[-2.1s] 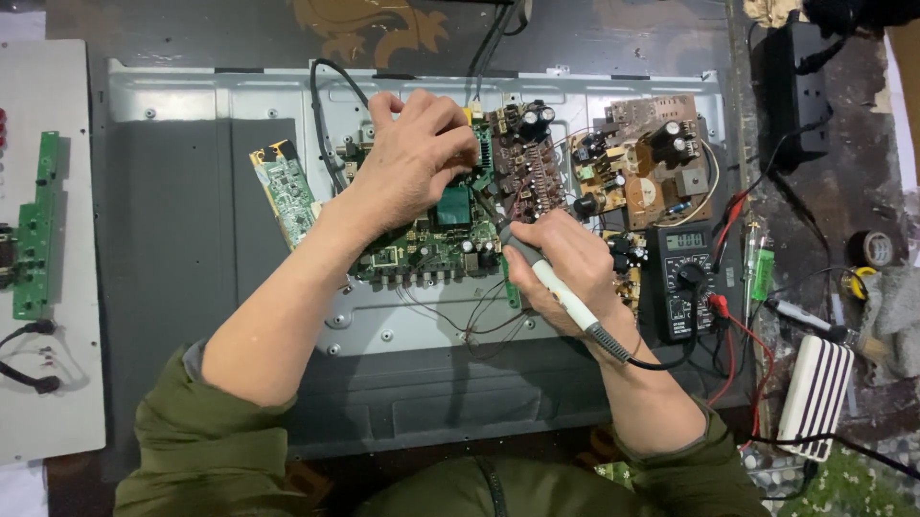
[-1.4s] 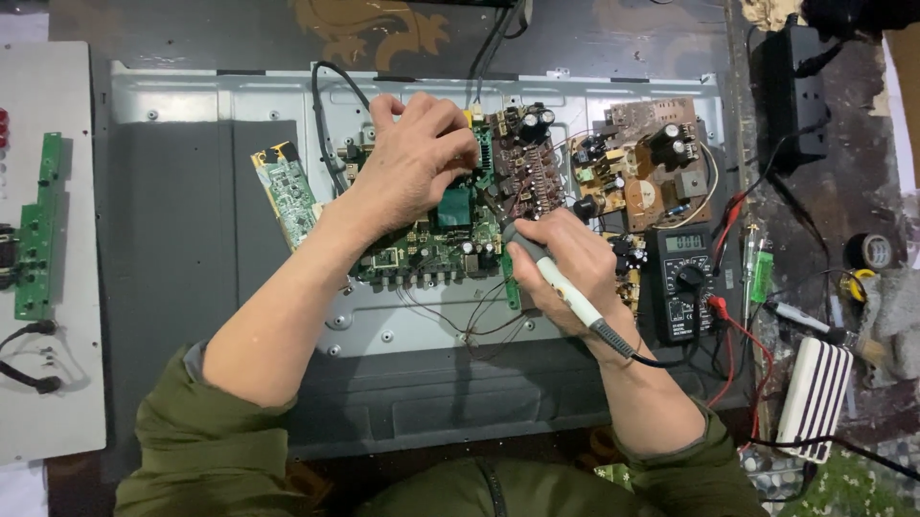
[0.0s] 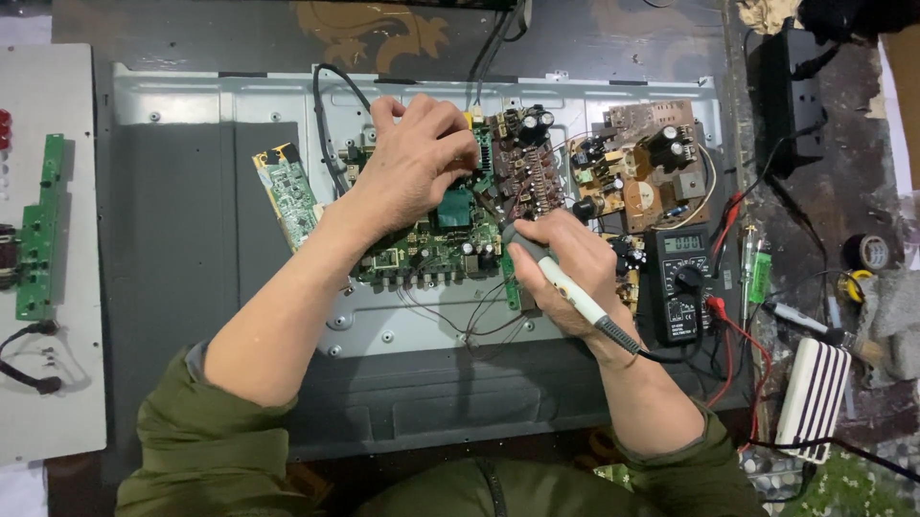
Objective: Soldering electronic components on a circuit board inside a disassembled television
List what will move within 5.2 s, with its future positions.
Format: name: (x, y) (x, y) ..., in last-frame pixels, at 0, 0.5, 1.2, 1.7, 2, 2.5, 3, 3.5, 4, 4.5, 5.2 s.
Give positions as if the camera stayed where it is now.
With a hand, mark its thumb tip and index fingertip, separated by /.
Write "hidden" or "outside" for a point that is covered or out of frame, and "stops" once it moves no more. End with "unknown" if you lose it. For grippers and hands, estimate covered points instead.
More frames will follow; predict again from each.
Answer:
left hand: (463, 164)/(467, 163) (463, 163)/(467, 163) (463, 161)/(466, 163) (462, 162)/(468, 162) (462, 162)/(466, 161) (439, 147)/(449, 139) (437, 168)/(439, 168) (463, 172)/(472, 167) (468, 162)/(464, 165) stops
right hand: (512, 244)/(518, 230) (511, 247)/(517, 231) (518, 241)/(523, 224) (515, 242)/(522, 224) (517, 241)/(522, 223) (527, 244)/(531, 224) (523, 235)/(526, 218) stops

